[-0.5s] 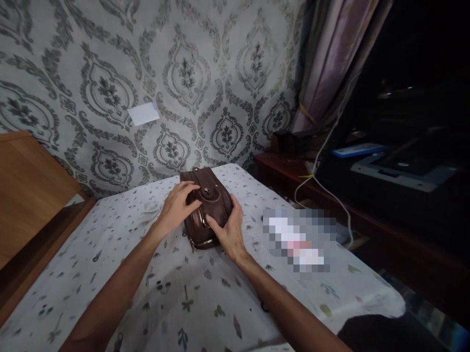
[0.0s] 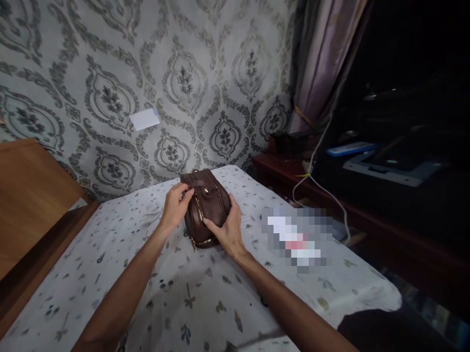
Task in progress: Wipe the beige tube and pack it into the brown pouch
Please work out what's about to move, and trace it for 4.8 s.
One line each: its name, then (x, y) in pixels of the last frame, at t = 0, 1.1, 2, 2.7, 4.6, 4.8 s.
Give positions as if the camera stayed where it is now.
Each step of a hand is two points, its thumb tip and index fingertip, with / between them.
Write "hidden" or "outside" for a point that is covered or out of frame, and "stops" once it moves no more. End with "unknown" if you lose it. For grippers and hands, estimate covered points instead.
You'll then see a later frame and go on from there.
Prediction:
left hand: (192, 189)/(191, 197) (217, 212)/(215, 176) (214, 210)/(214, 182) (217, 190)/(218, 184) unknown
right hand: (204, 217)/(230, 194) (229, 201)/(229, 201) (215, 221)/(227, 197) (213, 219)/(230, 196) (214, 221)/(218, 201) (215, 221)/(218, 201)

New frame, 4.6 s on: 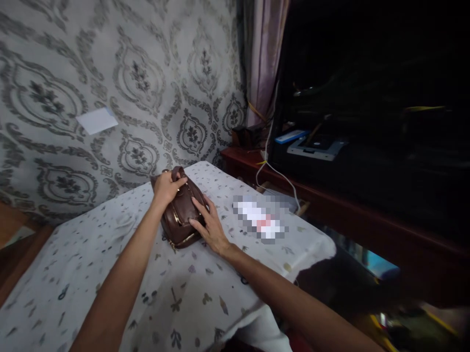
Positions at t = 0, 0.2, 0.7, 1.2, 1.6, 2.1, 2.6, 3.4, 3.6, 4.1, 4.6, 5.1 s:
right hand: (189, 219)/(191, 198) (190, 218)/(191, 199) (190, 218)/(193, 196) (189, 220)/(189, 200) (189, 219)/(190, 200) (188, 219)/(190, 199) (188, 220)/(190, 199) (186, 220)/(190, 198) (188, 220)/(203, 193) stops

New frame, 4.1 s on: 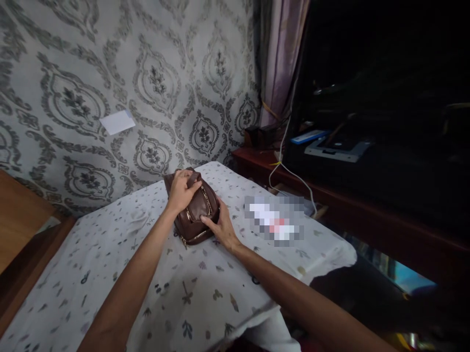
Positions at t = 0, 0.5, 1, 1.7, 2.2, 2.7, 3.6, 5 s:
left hand: (198, 182)/(197, 184) (203, 185)/(202, 185) (188, 182)/(187, 183) (183, 189)/(175, 197) (183, 189)/(175, 197) (184, 193)/(177, 200) (187, 199)/(179, 208) unknown
right hand: (202, 216)/(215, 195) (202, 215)/(214, 195) (202, 215)/(215, 195) (194, 215)/(218, 194) (190, 211)/(217, 192) (190, 211)/(216, 193) (191, 217)/(216, 193) (192, 217)/(217, 194)

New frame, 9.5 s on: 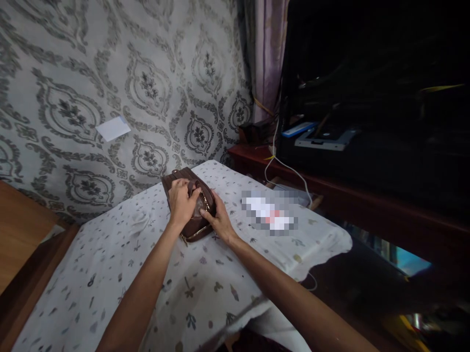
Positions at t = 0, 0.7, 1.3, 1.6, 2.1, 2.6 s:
left hand: (198, 187)/(196, 190) (202, 194)/(201, 198) (202, 196)/(201, 199) (191, 204)/(194, 197) (185, 209)/(182, 212) (183, 208)/(182, 212)
right hand: (199, 209)/(209, 189) (199, 209)/(209, 189) (195, 217)/(213, 192) (195, 217)/(213, 192) (192, 219)/(214, 192) (189, 217)/(213, 193)

